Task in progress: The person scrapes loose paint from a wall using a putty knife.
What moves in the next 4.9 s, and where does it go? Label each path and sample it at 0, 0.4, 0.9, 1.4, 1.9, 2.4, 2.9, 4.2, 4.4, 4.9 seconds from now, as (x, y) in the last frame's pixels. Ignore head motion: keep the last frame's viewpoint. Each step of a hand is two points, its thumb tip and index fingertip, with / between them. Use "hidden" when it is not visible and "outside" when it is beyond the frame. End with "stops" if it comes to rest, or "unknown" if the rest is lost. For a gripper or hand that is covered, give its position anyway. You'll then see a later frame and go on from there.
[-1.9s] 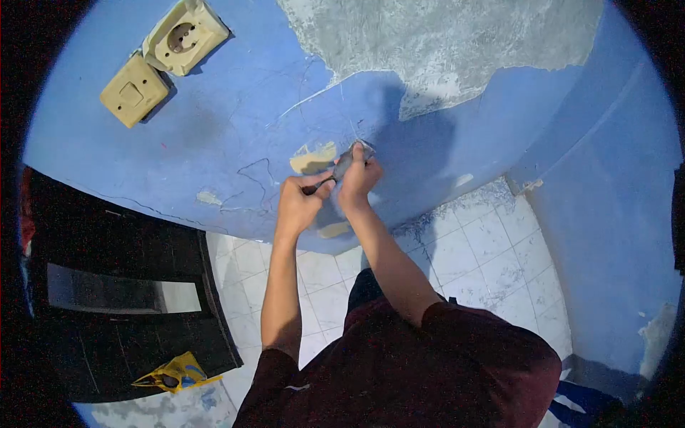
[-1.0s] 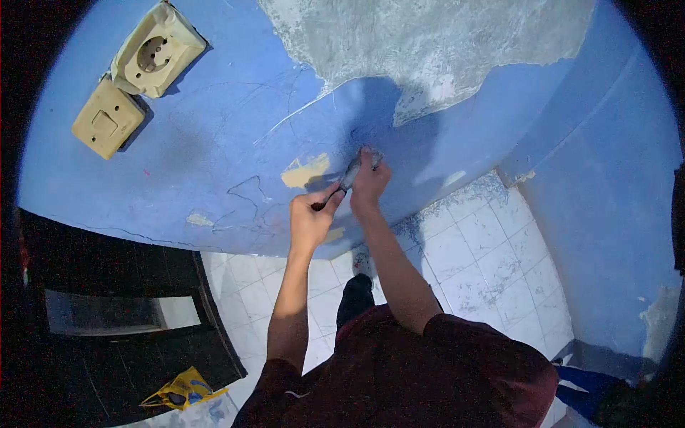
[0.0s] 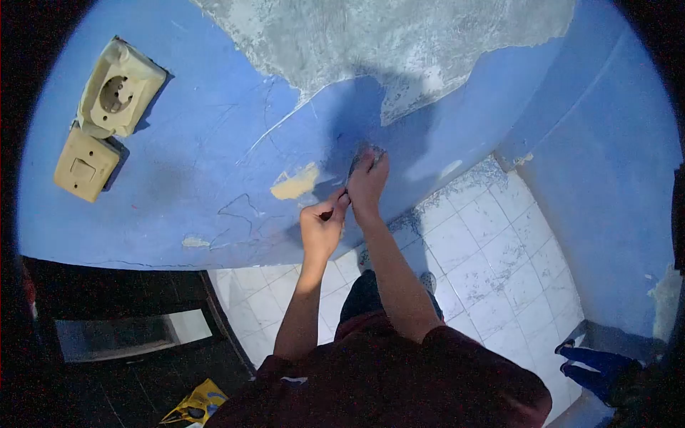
putty knife with black handle: (348, 185) (332, 190) (326, 185) (332, 184) (371, 159) (327, 185) (334, 181) (335, 208) (319, 192) (324, 142)
left hand: (343, 200)/(343, 192) (323, 204)/(323, 197) (311, 205)/(313, 199) (325, 196)/(325, 189) (360, 175)/(357, 167) (317, 205)/(317, 200) (326, 199)/(323, 191) (326, 193)/(341, 191) (307, 172)/(332, 187) (354, 148)/(337, 138)
right hand: (370, 150)/(368, 156) (352, 159)/(352, 161) (350, 160)/(349, 164) (366, 152)/(363, 158) (392, 133)/(388, 140) (352, 159)/(347, 165) (359, 152)/(355, 156) (343, 156)/(333, 156) (339, 156)/(329, 151) (315, 113)/(330, 124)

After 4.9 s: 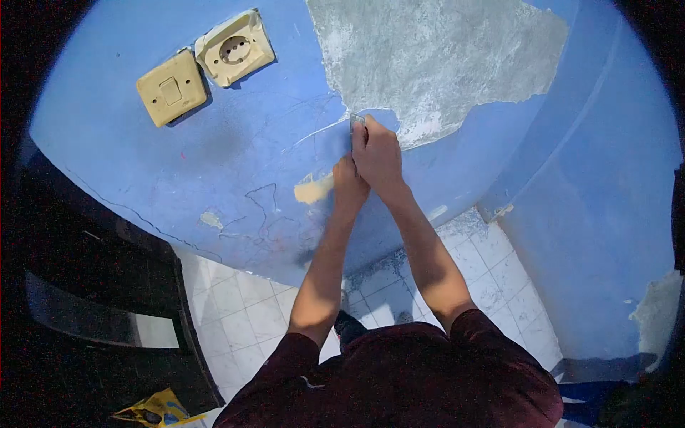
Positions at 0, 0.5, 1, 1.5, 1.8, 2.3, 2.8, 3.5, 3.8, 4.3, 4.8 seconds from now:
putty knife with black handle: (354, 150) (355, 173) (360, 179) (361, 198) (353, 146) hidden hidden hidden hidden (359, 207) (349, 213)
left hand: (373, 161)/(361, 152) (379, 176)/(366, 156) (379, 185)/(372, 177) (380, 204)/(370, 186) (375, 170)/(366, 152) (386, 184)/(371, 164) (371, 184)/(363, 175) (378, 181)/(361, 158) (379, 188)/(356, 165) (368, 213)/(361, 206) (351, 218)/(346, 202)
right hand: (358, 124)/(365, 135) (356, 147)/(360, 152) (359, 148)/(363, 156) (360, 170)/(365, 178) (356, 125)/(360, 136) (363, 159)/(363, 163) (352, 156)/(354, 161) (355, 156)/(358, 159) (353, 168)/(355, 170) (359, 183)/(362, 185) (355, 182)/(346, 189)

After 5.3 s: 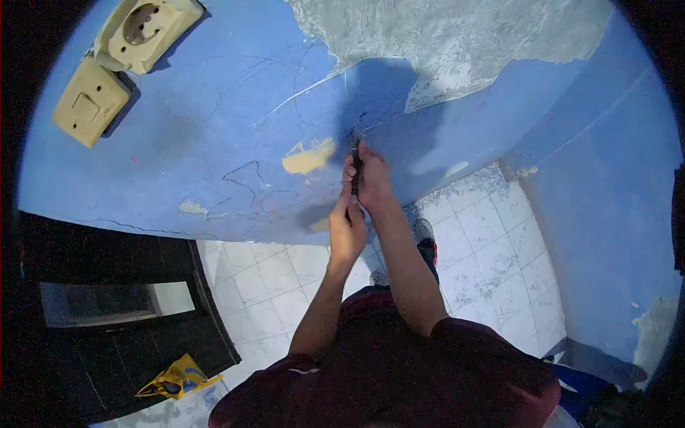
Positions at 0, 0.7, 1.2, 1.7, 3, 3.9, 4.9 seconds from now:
putty knife with black handle: (355, 182) (351, 184) (353, 181) (352, 179) (342, 178) (342, 178) (358, 173)
left hand: (353, 199)/(346, 175) (349, 199)/(345, 179) (346, 196)/(345, 178) (342, 193)/(345, 173) (330, 184)/(343, 174) (325, 188)/(338, 169) (343, 187)/(351, 178)
right hand: (365, 140)/(354, 153) (362, 142)/(353, 146) (364, 140)/(355, 144) (368, 138)/(358, 143) (370, 135)/(359, 142) stops

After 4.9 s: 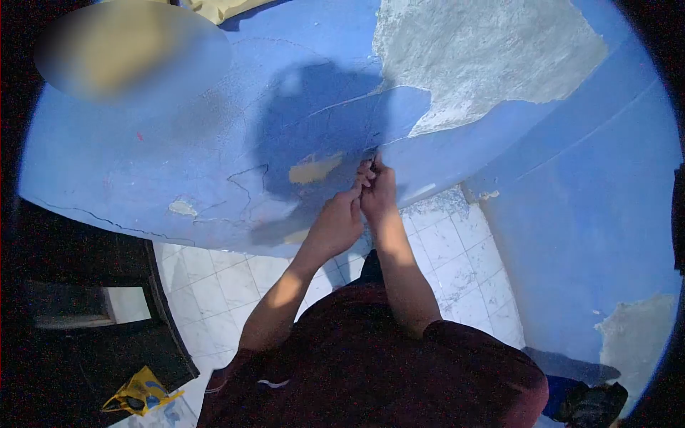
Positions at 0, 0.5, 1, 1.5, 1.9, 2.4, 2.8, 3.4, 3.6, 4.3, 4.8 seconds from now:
putty knife with black handle: (363, 188) (364, 184) (370, 182) (385, 174) (370, 184) (375, 182) (377, 181) (390, 176) (390, 175) (371, 186) (393, 174)
left hand: (353, 201)/(358, 193) (357, 197)/(359, 195) (362, 193)/(364, 187) (383, 187)/(387, 175) (361, 201)/(369, 181) (366, 199)/(374, 178) (373, 195)/(374, 178) (382, 194)/(386, 176) (383, 192)/(387, 176) (362, 204)/(369, 185) (377, 188)/(384, 171)
right hand: (377, 152)/(369, 158) (383, 147)/(372, 159) (387, 145)/(379, 154) (404, 142)/(397, 150) (386, 148)/(377, 154) (390, 149)/(378, 159) (393, 149)/(387, 154) (401, 148)/(396, 153) (400, 150)/(400, 152) (387, 148)/(377, 159) (407, 145)/(401, 149)

